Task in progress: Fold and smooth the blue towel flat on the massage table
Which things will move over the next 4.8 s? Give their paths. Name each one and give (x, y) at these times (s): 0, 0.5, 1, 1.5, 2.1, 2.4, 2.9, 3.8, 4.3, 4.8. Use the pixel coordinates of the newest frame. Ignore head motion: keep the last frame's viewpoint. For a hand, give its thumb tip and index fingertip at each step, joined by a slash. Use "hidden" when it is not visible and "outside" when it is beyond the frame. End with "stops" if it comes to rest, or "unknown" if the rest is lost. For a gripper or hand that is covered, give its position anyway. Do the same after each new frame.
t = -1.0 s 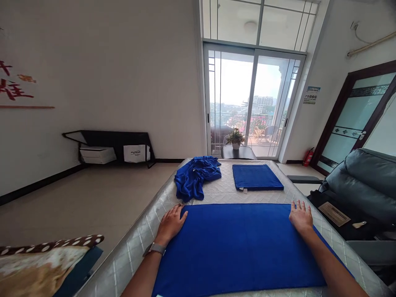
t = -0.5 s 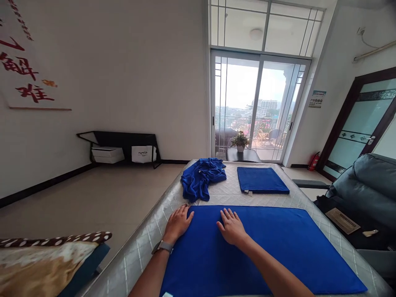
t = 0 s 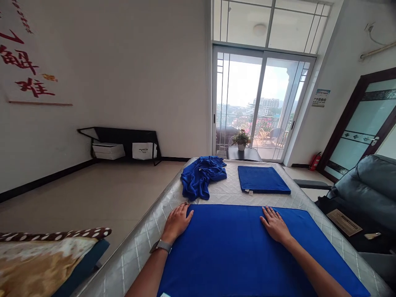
right hand: (261, 218)/(263, 208) (300, 218)/(304, 211) (299, 218)/(304, 211) (288, 213)/(284, 211) (217, 206)/(206, 203) (241, 198)/(228, 197) (303, 203)/(286, 195) (287, 204)/(283, 203) (209, 228)/(213, 213) (275, 215)/(277, 207)

